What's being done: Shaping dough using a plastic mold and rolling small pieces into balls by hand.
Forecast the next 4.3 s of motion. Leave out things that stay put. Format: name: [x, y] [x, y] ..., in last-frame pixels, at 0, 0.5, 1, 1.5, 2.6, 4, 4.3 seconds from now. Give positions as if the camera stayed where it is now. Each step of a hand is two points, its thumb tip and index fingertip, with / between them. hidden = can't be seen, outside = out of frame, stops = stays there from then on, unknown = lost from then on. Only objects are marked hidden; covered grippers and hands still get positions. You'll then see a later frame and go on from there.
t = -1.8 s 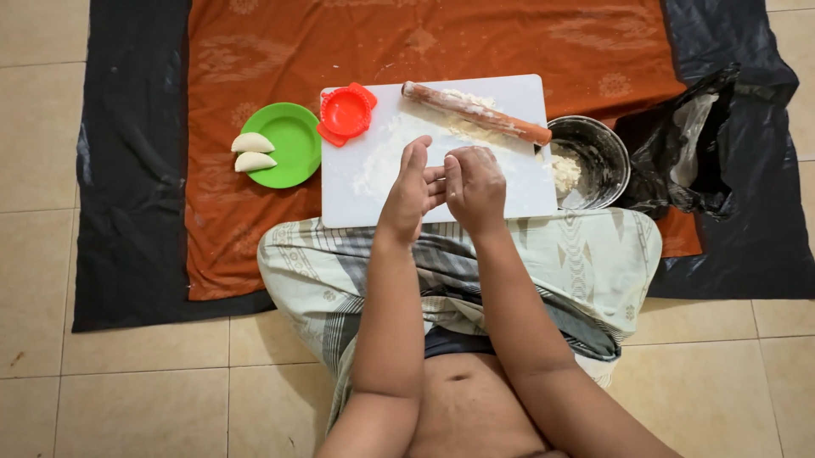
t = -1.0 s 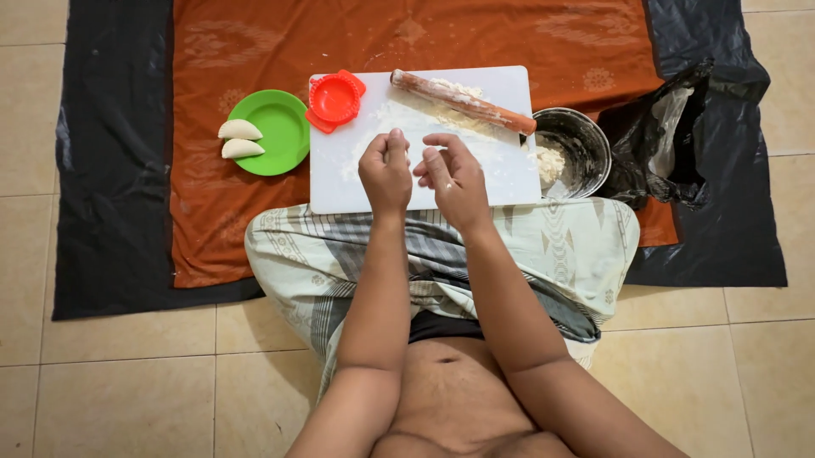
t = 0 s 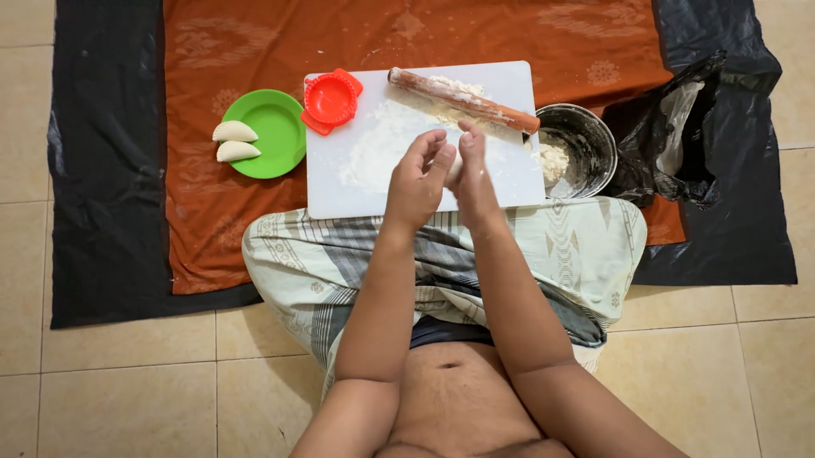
small white dough ball: [453, 167] [404, 170] [467, 167] [415, 160] [480, 169] [463, 173] [397, 157]
left hand: [453, 148]/[446, 135] [381, 139]/[415, 161] [427, 144]/[434, 146] [440, 153]/[421, 137] [437, 151]/[432, 138] [454, 141]/[447, 140] [404, 140]/[406, 140]
right hand: [471, 134]/[464, 120] [420, 163]/[421, 147] [441, 153]/[456, 171] [474, 145]/[439, 124] [450, 156]/[477, 161] [463, 154]/[467, 169] [460, 152]/[423, 134]

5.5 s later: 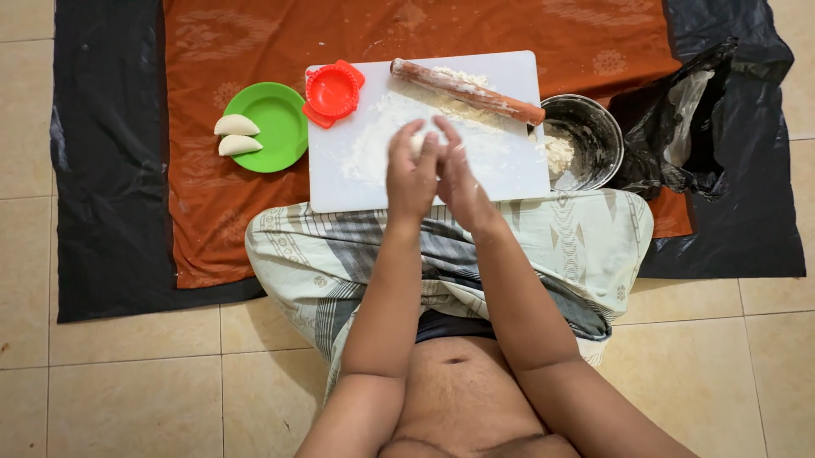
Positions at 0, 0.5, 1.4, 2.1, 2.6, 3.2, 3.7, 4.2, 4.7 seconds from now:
small white dough ball: [419, 142] [432, 164] [402, 151] [425, 157] [441, 161] [426, 169] [472, 185] [399, 170] hidden
left hand: [435, 131]/[424, 123] [419, 127]/[415, 128] [416, 141]/[412, 128] [422, 144]/[448, 126] [449, 149]/[450, 135] [403, 126]/[417, 135] [457, 158]/[452, 142] [380, 135]/[399, 153] [405, 136]/[422, 135]
right hand: [462, 145]/[437, 117] [444, 170]/[420, 141] [464, 147]/[432, 119] [454, 142]/[452, 154] [473, 132]/[445, 133] [441, 157]/[422, 145] [491, 139]/[473, 182] [456, 144]/[440, 136] [439, 153]/[433, 164]

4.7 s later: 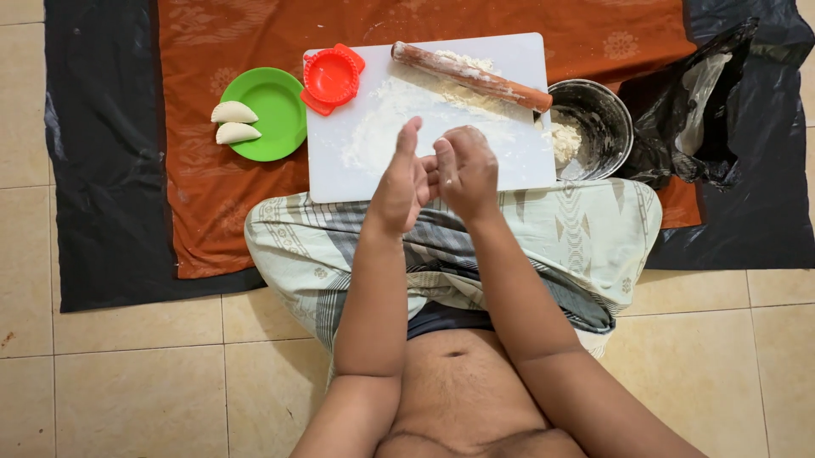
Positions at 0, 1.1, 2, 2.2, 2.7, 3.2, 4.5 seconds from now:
small white dough ball: hidden [400, 156] [436, 136] [439, 144] [449, 167] [480, 156] [481, 154]
left hand: [406, 122]/[425, 121] [374, 123]/[405, 139] [453, 129]/[442, 116] [402, 118]/[413, 136] [410, 121]/[427, 120] [418, 127]/[426, 123] [423, 123]/[431, 127]
right hand: [442, 139]/[436, 151] [427, 150]/[425, 126] [469, 128]/[458, 106] [452, 139]/[447, 111] [458, 146]/[441, 144] [449, 142]/[469, 156] [449, 137]/[464, 155]

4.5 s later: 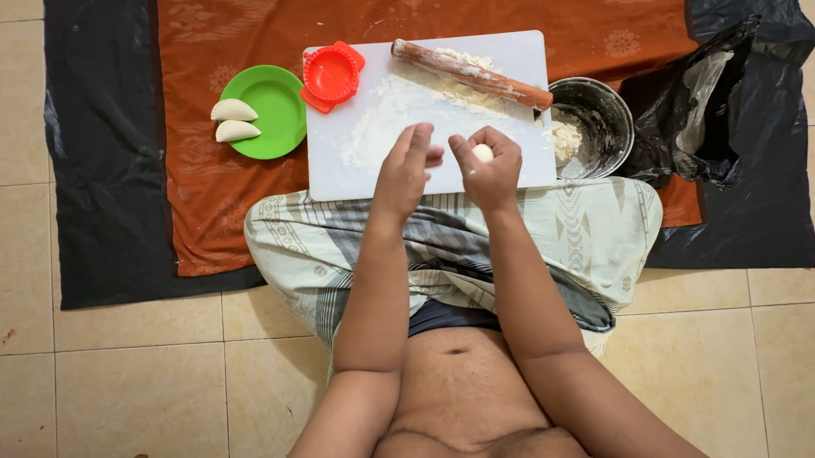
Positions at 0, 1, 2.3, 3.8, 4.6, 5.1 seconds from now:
small white dough ball: [483, 154] [414, 163] hidden [434, 167] [422, 142] [432, 160]
left hand: [425, 123]/[433, 127] [394, 121]/[409, 152] [413, 126]/[422, 151] [417, 123]/[426, 129] [439, 133]/[427, 126] [412, 126]/[436, 134]
right hand: [451, 137]/[466, 155] [439, 141]/[428, 128] [448, 136]/[434, 136] [447, 149]/[430, 140] [468, 133]/[441, 112] [442, 165]/[426, 136]

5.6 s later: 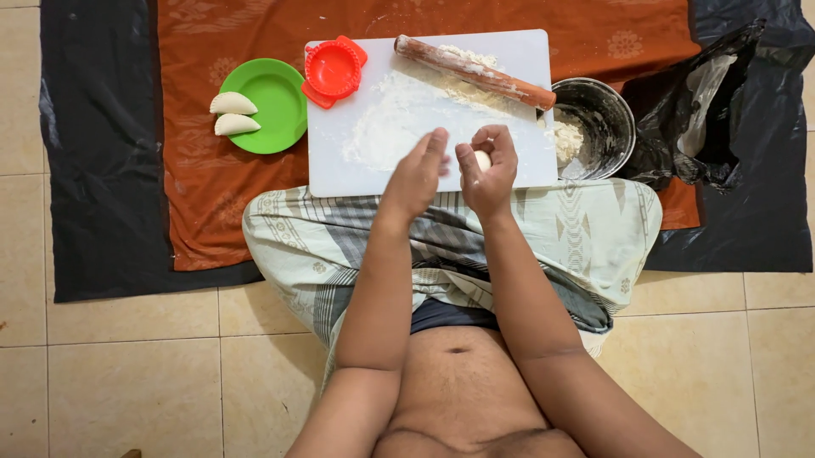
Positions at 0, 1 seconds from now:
small white dough ball: [481, 160] [429, 167]
left hand: [443, 128]/[442, 134] [402, 123]/[419, 131]
right hand: [460, 143]/[474, 141] [443, 152]/[429, 131]

